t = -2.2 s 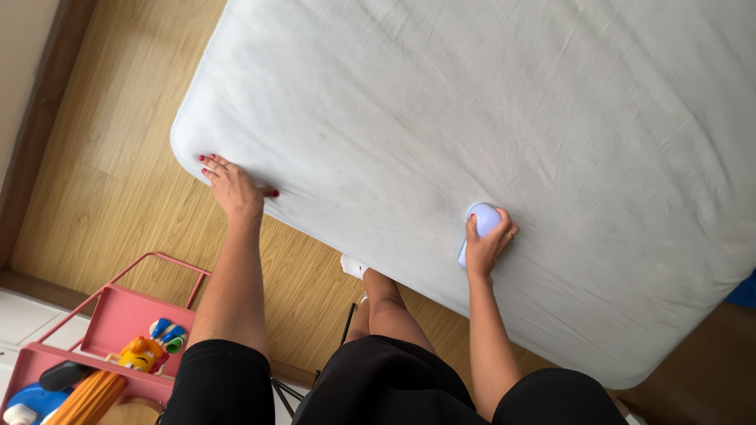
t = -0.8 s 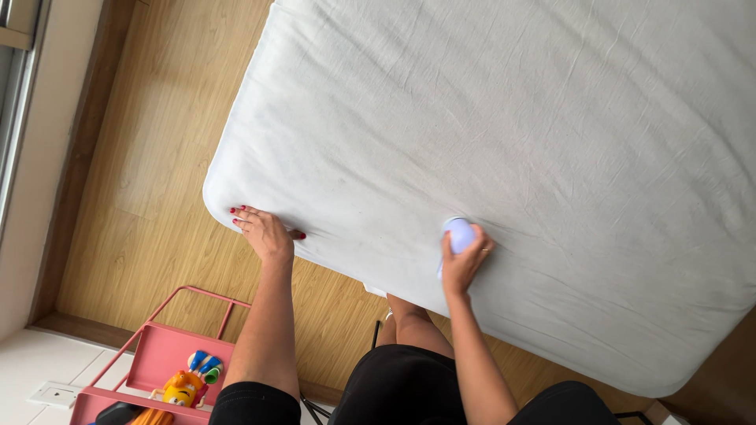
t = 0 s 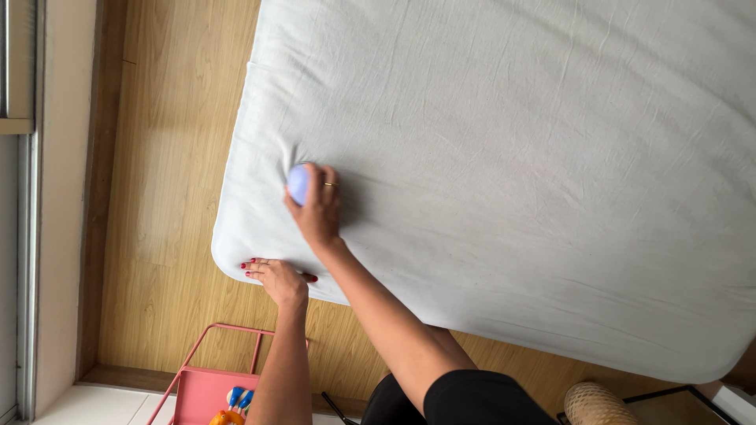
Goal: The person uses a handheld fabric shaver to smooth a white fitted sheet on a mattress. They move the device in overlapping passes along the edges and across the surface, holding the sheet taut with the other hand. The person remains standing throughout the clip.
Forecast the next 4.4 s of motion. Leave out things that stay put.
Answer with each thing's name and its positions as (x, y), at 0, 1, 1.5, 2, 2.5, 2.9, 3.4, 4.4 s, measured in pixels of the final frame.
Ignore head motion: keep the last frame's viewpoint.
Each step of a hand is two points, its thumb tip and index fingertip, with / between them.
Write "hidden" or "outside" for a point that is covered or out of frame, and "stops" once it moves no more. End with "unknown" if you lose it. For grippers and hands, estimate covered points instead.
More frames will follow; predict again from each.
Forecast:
lavender handheld fabric shaver: (302, 188) (499, 207) (300, 198) (496, 222) (353, 117) (483, 146) (488, 145) (315, 66)
left hand: (280, 271)/(253, 260) (311, 285)/(254, 265) (310, 282)/(256, 258) (296, 170)/(279, 148) (300, 171)/(288, 119) (301, 171)/(289, 119) (298, 167)/(283, 115) (257, 141)/(283, 129)
right hand: (287, 191)/(307, 166) (494, 194)/(522, 200) (283, 200)/(307, 179) (493, 209)/(518, 216) (337, 110)/(373, 104) (468, 145)/(501, 134) (483, 132)/(513, 144) (303, 58)/(337, 58)

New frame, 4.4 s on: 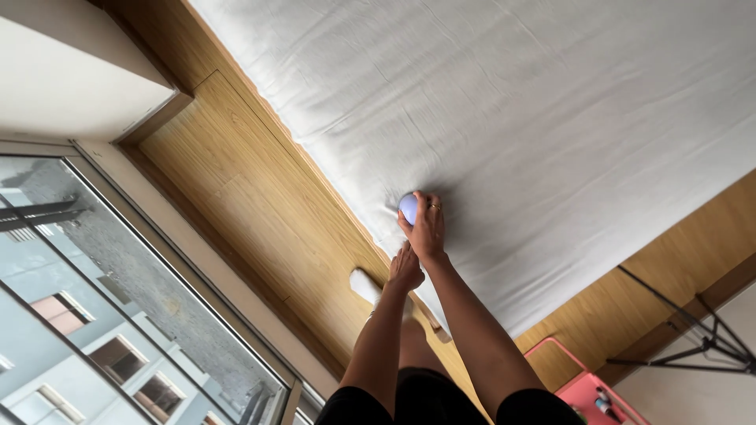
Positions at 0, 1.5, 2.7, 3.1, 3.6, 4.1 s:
lavender handheld fabric shaver: (411, 210) (427, 186) (424, 158) (513, 67) (444, 132) (511, 143)
left hand: (417, 272)/(418, 250) (386, 158)/(389, 120) stops
right hand: (401, 214)/(416, 194) (413, 188)/(434, 175) (408, 162)/(428, 143) (496, 77)/(520, 48) (430, 135)/(452, 118) (517, 128)/(532, 138)

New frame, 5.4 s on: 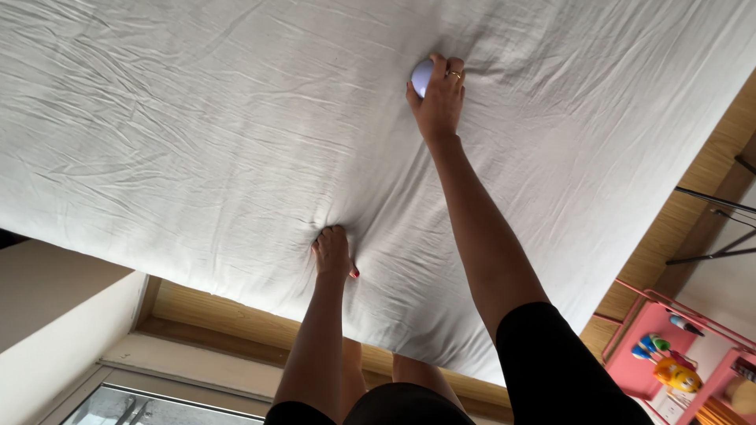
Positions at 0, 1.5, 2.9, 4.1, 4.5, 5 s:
lavender handheld fabric shaver: (425, 80) (308, 236) (277, 232) (243, 246) (287, 71) (242, 181)
left hand: (357, 278)/(337, 237) (257, 231)/(243, 178) (256, 223)/(245, 189) (223, 192)/(224, 171) (215, 168)/(212, 171) (205, 186)/(212, 169)
right hand: (410, 86)/(434, 58) (296, 242)/(312, 222) (262, 233)/(280, 214) (232, 256)/(238, 230) (276, 78)/(291, 49) (231, 191)/(243, 162)

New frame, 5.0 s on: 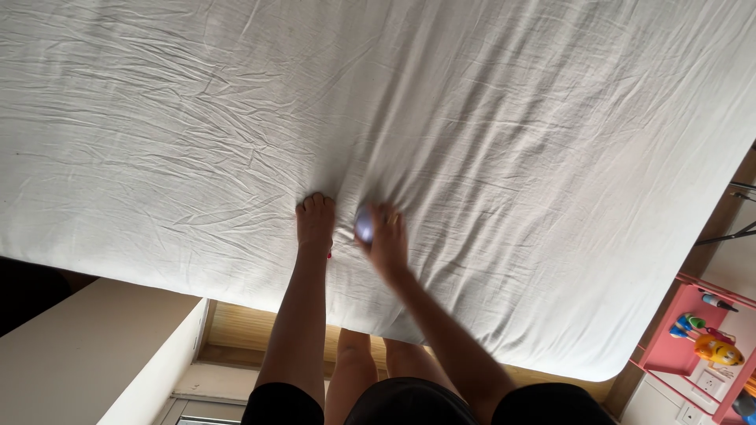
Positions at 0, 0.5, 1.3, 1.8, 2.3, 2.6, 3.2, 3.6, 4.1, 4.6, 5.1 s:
lavender handheld fabric shaver: (367, 224) (383, 196) (358, 259) (370, 143) (348, 192) (312, 287) (349, 121) (317, 184) (298, 212) (311, 96) (249, 265)
left hand: (318, 229)/(327, 214) (319, 226)/(326, 214) (323, 229)/(329, 213) (327, 210)/(327, 212) (323, 262)/(316, 218) (283, 242)/(250, 197) (273, 247)/(253, 203) (272, 250)/(254, 205) (262, 237)/(254, 208) (260, 238)/(252, 211) (230, 230)/(196, 196)
right hand: (356, 234)/(368, 208) (372, 205)/(385, 178) (347, 269)/(352, 242) (360, 154)/(373, 123) (337, 198)/(355, 174) (300, 295)/(318, 274) (335, 127)/(356, 107) (304, 194)/(327, 167) (293, 229)/(286, 195) (300, 107)/(314, 76) (244, 282)/(233, 252)

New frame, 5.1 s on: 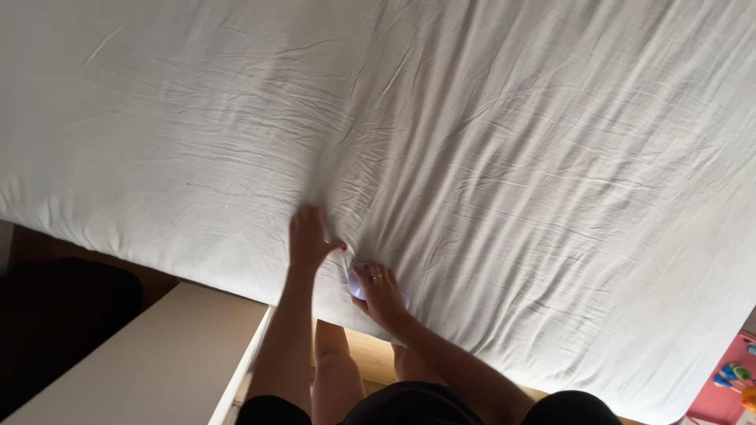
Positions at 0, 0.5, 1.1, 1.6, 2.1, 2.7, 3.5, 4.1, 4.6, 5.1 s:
lavender handheld fabric shaver: (363, 282) (392, 149) (346, 225) (312, 263) (339, 119) (292, 245) (309, 92) (244, 282) (281, 107) (231, 172)
left hand: (345, 249)/(322, 217) (306, 249)/(277, 217) (284, 257)/(276, 215) (279, 241)/(276, 216) (276, 235)/(277, 219) (268, 252)/(256, 223) (218, 248)/(207, 210) (221, 250)/(212, 208) (222, 253)/(212, 213) (212, 247)/(171, 193)
right hand: (355, 297)/(353, 269) (384, 162)/(394, 135) (335, 230)/(359, 213) (300, 270)/(315, 251) (327, 120)/(349, 103) (280, 253)/(299, 231) (292, 90)/(313, 68) (233, 296)/(242, 267) (270, 117)/(292, 87) (222, 181)/(236, 154)

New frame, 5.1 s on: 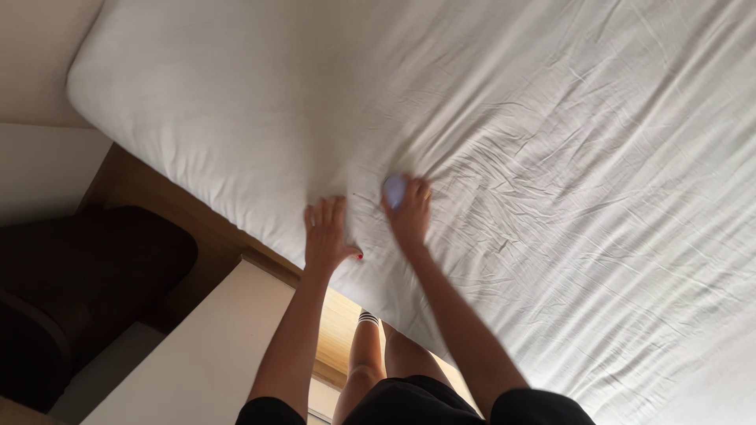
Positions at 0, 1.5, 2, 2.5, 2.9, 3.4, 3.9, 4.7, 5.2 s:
lavender handheld fabric shaver: (396, 192) (325, 217) (397, 116) (311, 208) (322, 189) (356, 102) (304, 219) (317, 115) (305, 193)
left hand: (358, 256)/(342, 199) (324, 252)/(290, 190) (330, 259)/(278, 193) (324, 253)/(277, 193) (329, 255)/(281, 192) (330, 256)/(282, 191) (317, 254)/(272, 196) (268, 224)/(211, 156) (272, 224)/(212, 155)
right hand: (383, 198)/(407, 178) (315, 226)/(324, 199) (382, 119)/(400, 94) (299, 213)/(314, 188) (316, 200)/(316, 171) (342, 104)/(360, 82) (298, 227)/(302, 200) (303, 115)/(321, 95) (295, 196)/(309, 174)

